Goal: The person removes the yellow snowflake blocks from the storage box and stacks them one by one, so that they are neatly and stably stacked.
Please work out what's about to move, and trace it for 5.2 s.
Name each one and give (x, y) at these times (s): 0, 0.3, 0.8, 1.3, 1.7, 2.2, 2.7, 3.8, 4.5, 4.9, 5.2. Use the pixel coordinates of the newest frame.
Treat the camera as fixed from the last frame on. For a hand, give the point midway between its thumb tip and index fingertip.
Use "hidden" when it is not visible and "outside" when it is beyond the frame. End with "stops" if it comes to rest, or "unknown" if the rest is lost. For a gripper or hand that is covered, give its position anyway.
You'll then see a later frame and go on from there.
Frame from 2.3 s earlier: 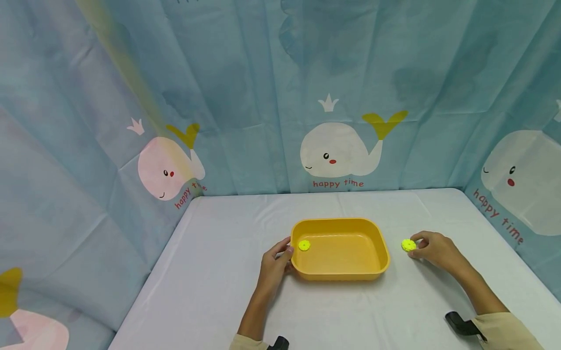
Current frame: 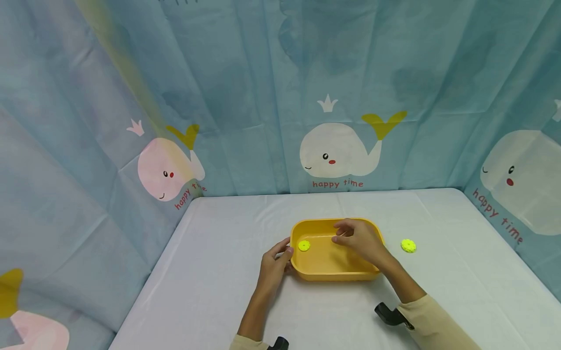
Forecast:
right hand: (330, 235) (319, 238) (306, 242) (300, 245) stops

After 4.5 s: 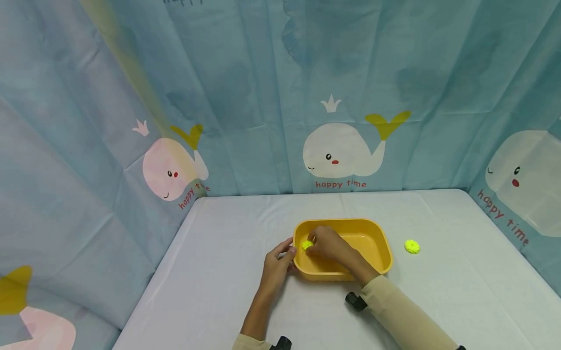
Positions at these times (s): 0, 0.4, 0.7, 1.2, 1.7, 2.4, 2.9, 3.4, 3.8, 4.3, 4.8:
yellow snowflake block: (308, 244) (308, 243) (308, 243) (309, 244) (313, 240) (338, 233) (368, 231) (396, 231) (409, 233) (415, 238) (413, 244)
right hand: (302, 250) (301, 248) (302, 249) (303, 250) (309, 246) (334, 238) (365, 237) (392, 236) (406, 239) (413, 243) (414, 249)

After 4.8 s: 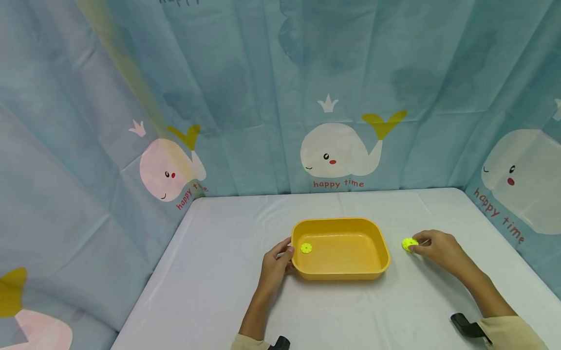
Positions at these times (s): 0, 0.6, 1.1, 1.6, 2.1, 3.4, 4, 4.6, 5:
right hand: (411, 247) (410, 248) (408, 245) (398, 232) (376, 226) (310, 242) (303, 249) (299, 251) (301, 253)

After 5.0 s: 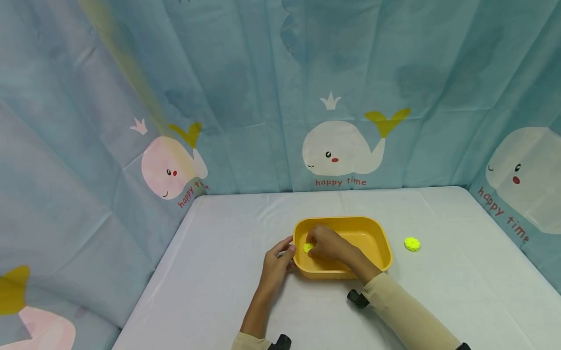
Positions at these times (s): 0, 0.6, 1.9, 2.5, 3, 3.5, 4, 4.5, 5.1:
yellow snowflake block: (309, 247) (311, 244) (343, 234) (369, 232) (390, 226) (409, 229) (414, 236) (413, 240) (412, 241)
right hand: (303, 252) (305, 249) (337, 239) (365, 237) (387, 230) (405, 232) (411, 240) (412, 244) (411, 246)

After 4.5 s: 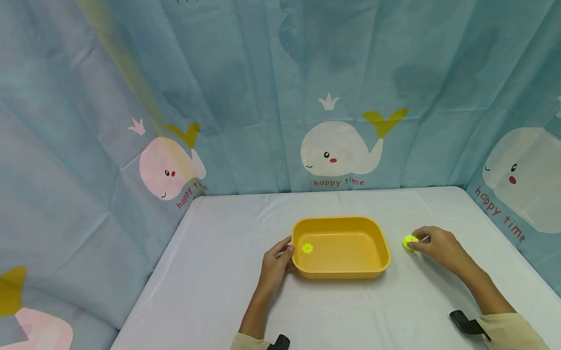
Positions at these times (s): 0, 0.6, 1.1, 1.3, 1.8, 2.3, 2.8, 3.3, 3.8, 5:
right hand: (410, 244) (409, 246) (409, 243) (407, 239) (393, 229) (375, 228) (351, 233) (324, 238) (305, 245) (301, 255)

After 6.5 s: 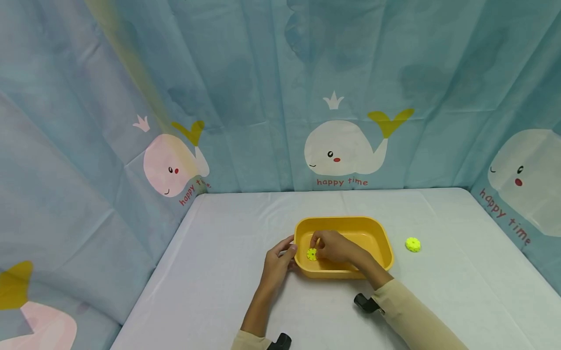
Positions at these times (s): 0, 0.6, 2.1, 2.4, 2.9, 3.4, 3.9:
yellow snowflake block: (313, 254) (322, 248) (395, 229) (404, 231) (413, 236) (415, 240) (414, 242)
right hand: (311, 254) (321, 247) (395, 226) (406, 229) (417, 234) (421, 238) (421, 240)

